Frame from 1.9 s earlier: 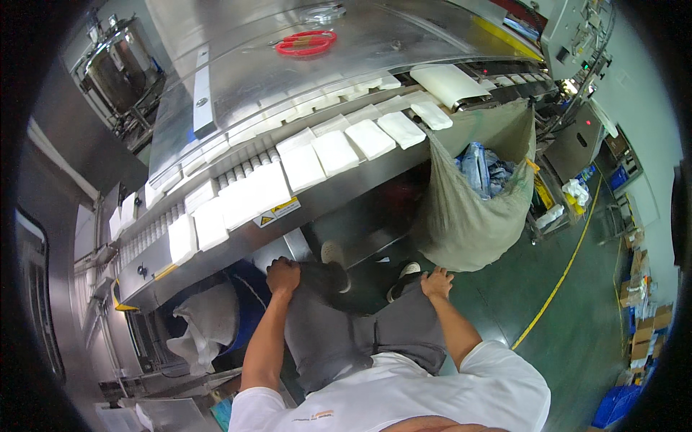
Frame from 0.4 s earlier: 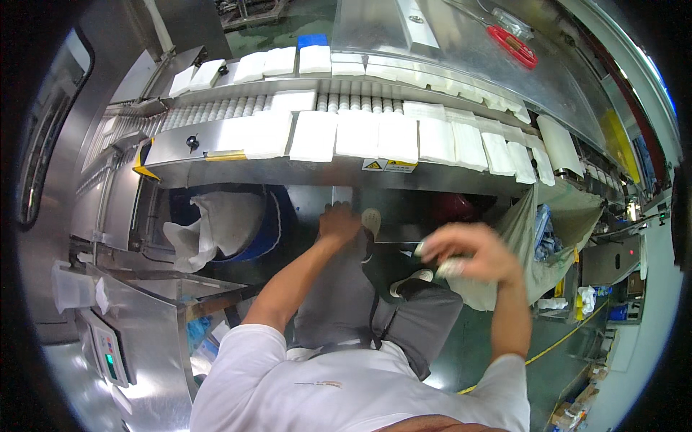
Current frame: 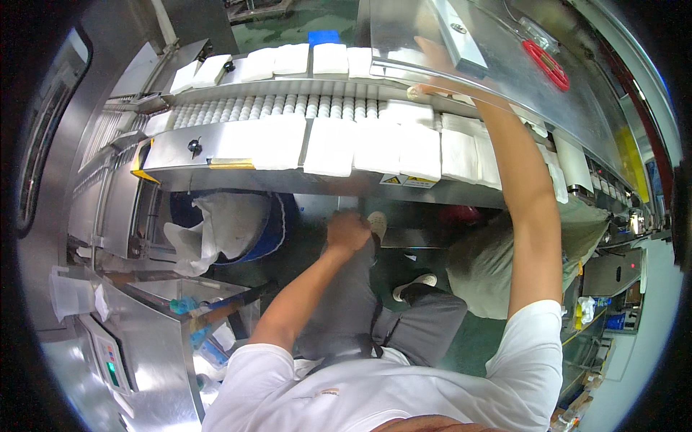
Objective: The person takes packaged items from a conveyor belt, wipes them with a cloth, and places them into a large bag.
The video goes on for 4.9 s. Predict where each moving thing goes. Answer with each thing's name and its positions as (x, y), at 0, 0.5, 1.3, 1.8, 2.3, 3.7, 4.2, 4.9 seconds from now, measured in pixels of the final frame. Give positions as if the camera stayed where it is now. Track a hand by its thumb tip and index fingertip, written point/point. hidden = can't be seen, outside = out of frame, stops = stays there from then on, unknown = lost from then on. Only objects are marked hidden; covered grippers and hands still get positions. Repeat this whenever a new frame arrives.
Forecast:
white folded wipe stack: hidden (411, 67) (437, 283) (446, 303) (451, 299) (457, 293) (453, 300) (455, 300)
right hand: (422, 85)/(425, 48) (426, 73)/(423, 43) (453, 285)/(448, 274) (454, 310)/(452, 299) (457, 307)/(456, 299) (463, 304)/(460, 296) (457, 309)/(457, 300) (459, 309)/(460, 299)

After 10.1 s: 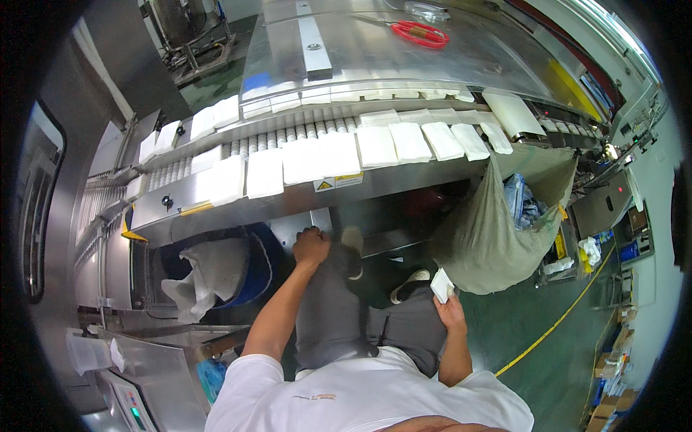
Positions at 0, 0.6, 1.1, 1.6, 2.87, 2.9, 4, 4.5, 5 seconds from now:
white folded wipe stack: (441, 285) (440, 285) (438, 286) (433, 281) (331, 116) (324, 118) (304, 128) (317, 118) (307, 121)
right hand: (451, 290)/(447, 284) (449, 291)/(444, 284) (448, 290)/(441, 283) (445, 285)/(438, 277) (350, 102)/(348, 107) (346, 103)/(345, 109) (309, 121)/(313, 118) (327, 93)/(326, 99) (324, 113)/(321, 107)

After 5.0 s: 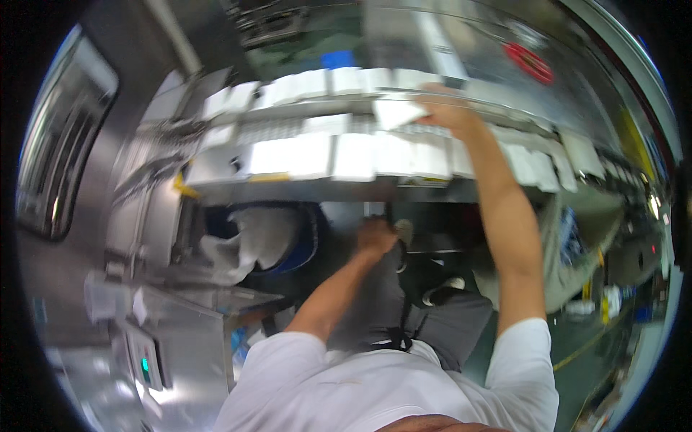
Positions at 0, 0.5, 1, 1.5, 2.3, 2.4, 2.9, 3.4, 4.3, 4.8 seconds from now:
white folded wipe stack: (398, 112) (345, 107) hidden hidden hidden hidden hidden hidden hidden hidden
white folded wipe stack: hidden hidden hidden hidden (494, 132) (478, 217) (475, 298) stops
left hand: (393, 228)/(385, 228) (392, 227)/(383, 223) (387, 228)/(381, 226) (393, 227)/(383, 225) (392, 225)/(381, 226) (392, 225)/(380, 225) (385, 226)/(377, 225) (382, 225)/(375, 224) stops
right hand: (417, 109)/(413, 102) (363, 100)/(364, 101) (398, 104)/(395, 91) (454, 98)/(444, 62) (509, 152)/(505, 129) (494, 223)/(487, 202) (477, 299)/(480, 294) (482, 297)/(484, 292) stops

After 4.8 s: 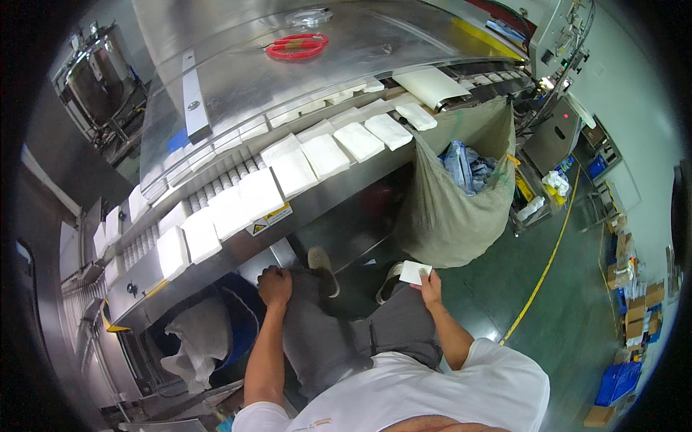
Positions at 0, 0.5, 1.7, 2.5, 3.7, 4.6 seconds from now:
white folded wipe stack: (415, 273) (417, 272) (418, 271) (416, 273) (417, 272) (357, 249)
right hand: (422, 270)/(419, 267) (425, 269)/(422, 266) (426, 268)/(425, 263) (423, 270)/(423, 266) (423, 271)/(424, 265) (373, 247)/(364, 235)

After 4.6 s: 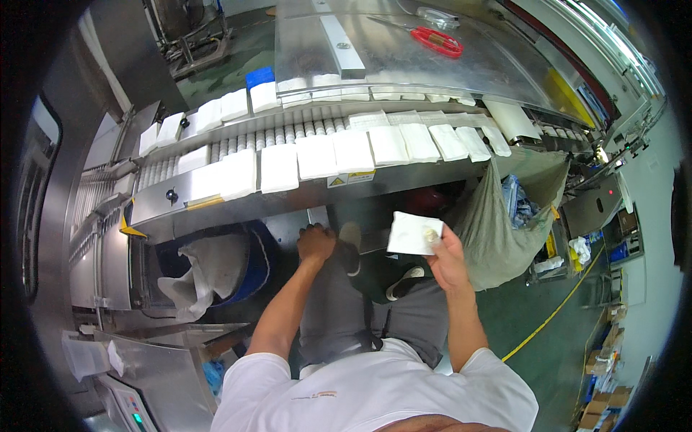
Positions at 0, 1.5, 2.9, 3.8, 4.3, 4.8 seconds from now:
white folded wipe stack: (414, 234) (443, 279) (430, 270) (432, 275) stops
right hand: (430, 237)/(424, 225) (451, 285)/(449, 279) (440, 274)/(437, 268) (441, 281)/(439, 272) stops

